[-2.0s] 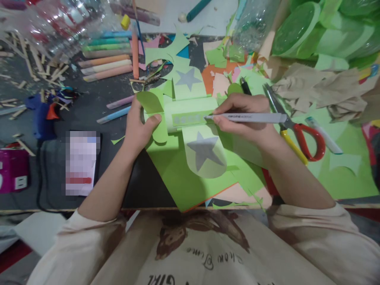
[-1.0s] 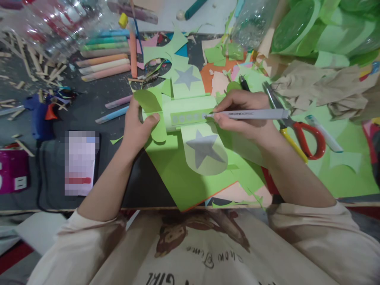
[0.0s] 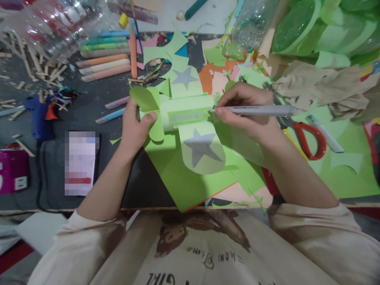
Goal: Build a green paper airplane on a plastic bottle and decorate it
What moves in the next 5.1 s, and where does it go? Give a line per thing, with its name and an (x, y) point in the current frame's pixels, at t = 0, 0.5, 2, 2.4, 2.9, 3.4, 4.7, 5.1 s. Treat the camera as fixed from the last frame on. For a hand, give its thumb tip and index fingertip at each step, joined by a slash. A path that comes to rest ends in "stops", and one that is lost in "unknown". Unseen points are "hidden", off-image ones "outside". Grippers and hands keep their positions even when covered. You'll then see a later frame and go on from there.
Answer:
green paper and plastic bottle airplane: (192, 110) (191, 110) (191, 110) (192, 111) (191, 110) (194, 110) (218, 106) (219, 103)
gray marker pen: (254, 110) (254, 112) (255, 111) (255, 111) (255, 111) (270, 91) (247, 118) (228, 130)
left hand: (156, 113)/(153, 102) (157, 114)/(151, 102) (158, 112)/(152, 99) (157, 112)/(153, 100) (158, 113)/(152, 101) (159, 113)/(154, 100) (189, 139)/(182, 107) (189, 137)/(182, 107)
right hand: (211, 111)/(222, 117) (212, 119)/(222, 122) (213, 109)/(223, 118) (213, 113)/(224, 121) (211, 111)/(222, 119) (235, 85)/(238, 97) (212, 119)/(213, 116) (199, 130)/(202, 133)

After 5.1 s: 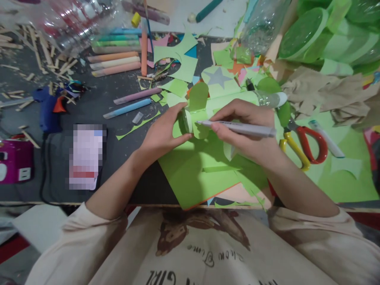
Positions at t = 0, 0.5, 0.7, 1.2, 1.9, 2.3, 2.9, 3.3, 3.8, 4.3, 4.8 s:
gray marker pen: (237, 127) (233, 128) (235, 127) (245, 125) (241, 126) (237, 128) (229, 135) (226, 139) (223, 141) (236, 125) (231, 124)
right hand: (209, 127)/(211, 131) (207, 127)/(209, 133) (209, 125)/(212, 132) (214, 121)/(221, 131) (216, 119)/(216, 121) (213, 120)/(213, 125) (211, 127)/(207, 134) (208, 132)/(203, 137) (202, 135)/(201, 139) (211, 122)/(213, 124) (207, 122)/(208, 122)

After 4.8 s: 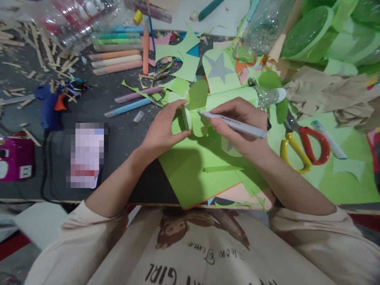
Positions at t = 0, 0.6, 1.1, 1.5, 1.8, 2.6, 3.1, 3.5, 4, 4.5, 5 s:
gray marker pen: (233, 123) (232, 130) (227, 137) (237, 131) (231, 124) (233, 128) (234, 131) (235, 132) (250, 129) (224, 128) (228, 129)
right hand: (209, 122)/(210, 121) (205, 128)/(208, 133) (204, 132)/(206, 139) (208, 130)/(209, 136) (209, 123)/(205, 121) (211, 123)/(209, 128) (213, 125)/(213, 134) (212, 125)/(214, 135) (219, 121)/(220, 130) (203, 128)/(198, 125) (205, 126)/(202, 129)

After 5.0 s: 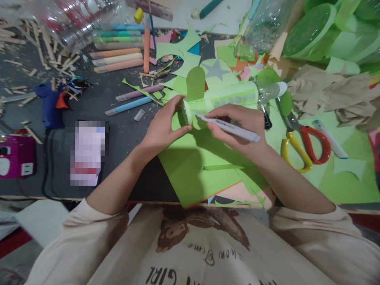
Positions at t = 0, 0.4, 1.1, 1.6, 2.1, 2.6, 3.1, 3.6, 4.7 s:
gray marker pen: (228, 127) (234, 130) (247, 127) (239, 121) (236, 123) (236, 123) (237, 122) (238, 125) (230, 127)
right hand: (206, 124)/(202, 127) (211, 125)/(209, 130) (217, 121)/(222, 131) (212, 117)/(212, 121) (210, 120)/(209, 121) (211, 119)/(209, 121) (212, 118)/(209, 122) (211, 120)/(210, 127) (206, 125)/(202, 128)

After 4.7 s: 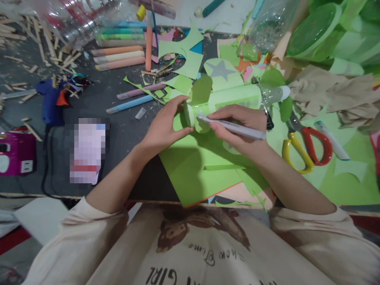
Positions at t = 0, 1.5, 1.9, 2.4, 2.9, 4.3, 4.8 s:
gray marker pen: (232, 127) (234, 127) (241, 128) (234, 128) (233, 132) (236, 127) (236, 128)
right hand: (208, 125)/(204, 128) (209, 124)/(207, 128) (211, 125)/(211, 129) (209, 126)/(207, 132) (208, 128)/(207, 135) (209, 124)/(207, 132) (211, 124)/(209, 131)

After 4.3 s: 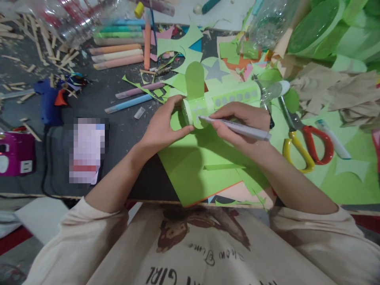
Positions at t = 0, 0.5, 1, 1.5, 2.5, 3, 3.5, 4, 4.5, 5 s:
gray marker pen: (236, 127) (236, 127) (243, 125) (242, 121) (242, 122) (243, 122) (240, 126) stops
right hand: (208, 124)/(207, 131) (210, 124)/(208, 130) (216, 119)/(212, 124) (216, 117)/(212, 123) (216, 117)/(213, 125) (216, 115)/(213, 123) (212, 122)/(211, 130) (214, 120)/(213, 129) stops

